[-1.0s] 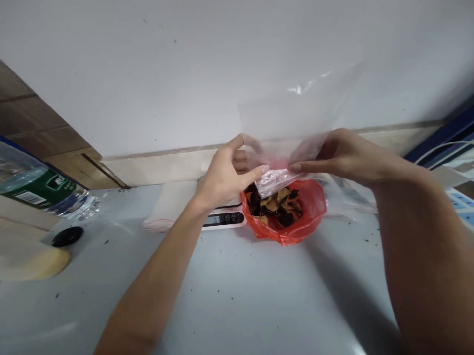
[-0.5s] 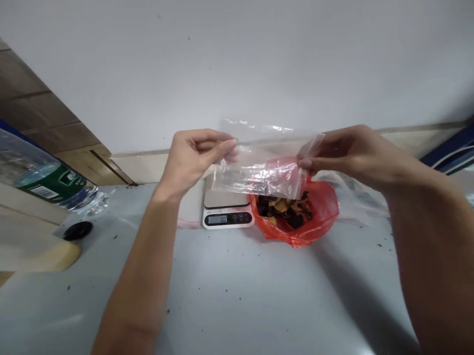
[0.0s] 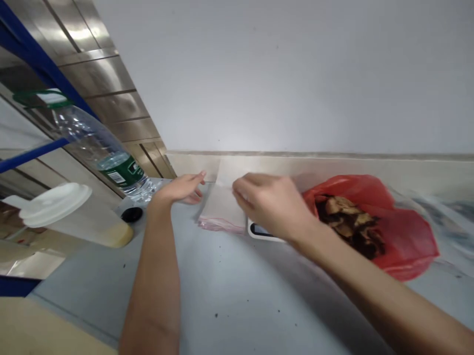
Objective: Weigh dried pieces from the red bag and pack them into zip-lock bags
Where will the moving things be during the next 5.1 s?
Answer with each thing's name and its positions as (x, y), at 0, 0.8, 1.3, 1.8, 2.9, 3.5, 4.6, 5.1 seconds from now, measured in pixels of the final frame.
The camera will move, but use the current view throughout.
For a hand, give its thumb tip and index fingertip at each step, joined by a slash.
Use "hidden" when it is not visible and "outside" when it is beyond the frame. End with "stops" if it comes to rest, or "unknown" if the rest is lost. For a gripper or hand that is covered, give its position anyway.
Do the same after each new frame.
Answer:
clear zip-lock bag: (231, 187) (226, 206) (225, 201) (225, 201) hidden hidden hidden hidden
clear zip-lock bag: hidden (447, 229) (447, 229) (459, 230) (343, 179) (320, 197) (315, 201) (319, 196)
left hand: (207, 171)/(206, 187) (242, 212)/(239, 188) (317, 183)/(321, 176) (373, 216)/(375, 222) (322, 154)/(300, 152) (318, 194)/(304, 197) (297, 201)/(300, 209) (312, 186)/(312, 194)
right hand: (244, 191)/(240, 198) (238, 243)/(227, 248) unknown

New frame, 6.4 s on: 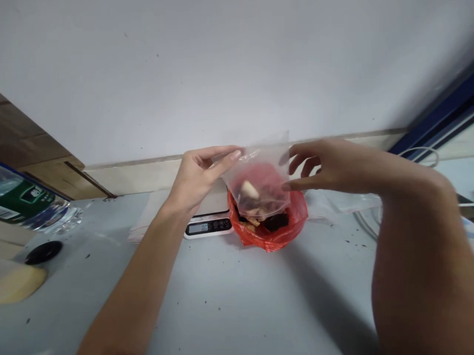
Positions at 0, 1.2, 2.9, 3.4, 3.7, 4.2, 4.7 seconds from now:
clear zip-lock bag: (258, 177) (153, 212) (156, 215) (156, 215) (156, 215) hidden hidden
clear zip-lock bag: hidden hidden (312, 205) (312, 205) (312, 199) hidden (199, 194)
red plastic bag of dried pieces: (268, 212) (268, 212) (267, 196) (271, 198) (269, 198) (266, 203) (266, 203)
left hand: (245, 154)/(243, 150) (147, 201)/(148, 194) (252, 239)/(247, 232) (271, 225)/(254, 224) (264, 217)/(249, 222) (230, 154)/(237, 161) (196, 168)/(189, 162)
right hand: (283, 185)/(285, 176) (156, 237)/(156, 242) (294, 178)/(294, 175) unknown

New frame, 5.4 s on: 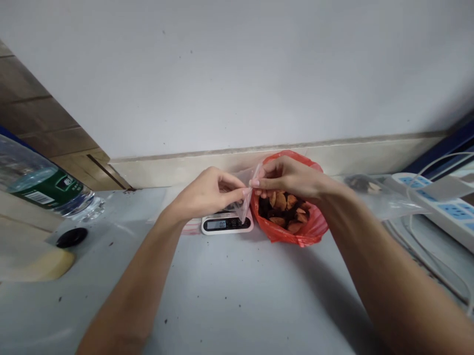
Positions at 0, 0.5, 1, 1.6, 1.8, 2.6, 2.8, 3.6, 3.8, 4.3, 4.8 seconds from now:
clear zip-lock bag: (241, 195) (240, 201) (238, 192) (263, 158) (284, 163) hidden (353, 150) (314, 159) (318, 158) (308, 155) (280, 140)
left hand: (249, 194)/(248, 207) (245, 198)/(243, 211) (226, 184)/(229, 191) (227, 152)/(223, 139) (245, 155)/(231, 139) (309, 121)/(318, 129) (303, 144)/(306, 132) (272, 177)/(274, 173) (271, 177)/(273, 172) (266, 183)/(265, 172) (257, 156)/(237, 150)
right hand: (241, 192)/(260, 194) (237, 197)/(256, 201) (259, 182)/(277, 177) (262, 179)/(256, 130) (291, 184)/(274, 152) (310, 185)/(324, 182) (317, 168)/(321, 173) (301, 165)/(299, 172) (303, 172)/(311, 173) (298, 167)/(301, 172) (291, 175)/(294, 168)

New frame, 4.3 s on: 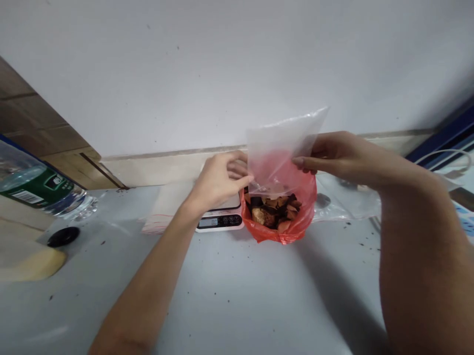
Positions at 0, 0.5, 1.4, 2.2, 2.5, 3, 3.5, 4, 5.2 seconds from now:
clear zip-lock bag: (283, 153) (255, 138) (148, 169) (168, 208) (174, 208) (170, 204) (170, 204) (170, 204) hidden
clear zip-lock bag: (333, 206) (333, 206) (333, 206) (333, 206) (333, 206) (333, 206) (334, 204) hidden (245, 193)
left hand: (255, 180)/(254, 170) (244, 154)/(225, 148) (161, 181)/(154, 188) (186, 201)/(189, 189) (194, 203)/(189, 184) (247, 184)/(259, 175) (278, 218)/(281, 213) (277, 206)/(275, 206) (254, 189)/(248, 194)
right hand: (284, 165)/(288, 170) (277, 173)/(281, 166) (190, 167)/(188, 168) (170, 235)/(169, 239) (172, 258)/(171, 258) (310, 166)/(316, 173) (313, 203)/(308, 186) unknown

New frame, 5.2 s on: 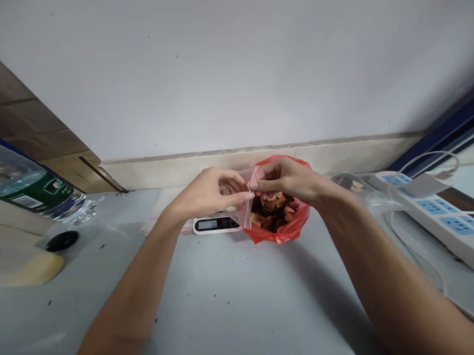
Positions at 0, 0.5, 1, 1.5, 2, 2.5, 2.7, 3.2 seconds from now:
clear zip-lock bag: (243, 195) (234, 189) (255, 176) (268, 168) (282, 158) (287, 136) (265, 145) (244, 157)
left hand: (252, 191)/(247, 196) (225, 184)/(228, 191) (232, 154)/(235, 153) (244, 144)/(234, 141) (275, 161)/(260, 139) (268, 174)/(259, 170) (273, 171)/(258, 148) (229, 139)/(223, 151)
right hand: (239, 195)/(263, 194) (250, 184)/(269, 180) (255, 195)/(241, 158) (302, 190)/(299, 195) (292, 169)/(302, 177) (287, 173)/(294, 175) (282, 169)/(291, 167) (265, 180)/(274, 179)

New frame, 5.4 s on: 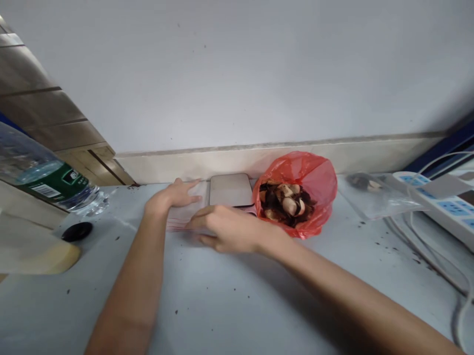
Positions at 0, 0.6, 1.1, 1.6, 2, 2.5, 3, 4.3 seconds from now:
clear zip-lock bag: (378, 194) (378, 194) (373, 192) (445, 145) (363, 144) (271, 173) (274, 168) (267, 180)
left hand: (203, 195)/(198, 181) (281, 179)/(288, 182) (293, 187)/(298, 195) (315, 176)/(312, 137) (275, 141)/(261, 154) (233, 159)/(227, 139) (244, 162)/(236, 146) (251, 188)/(252, 198)
right hand: (201, 237)/(191, 239) (334, 168)/(336, 167) (343, 202)/(327, 186) (385, 146)/(377, 138) (334, 149)/(312, 170) (280, 185)/(290, 184) (268, 186)/(286, 185) (259, 187)/(269, 194)

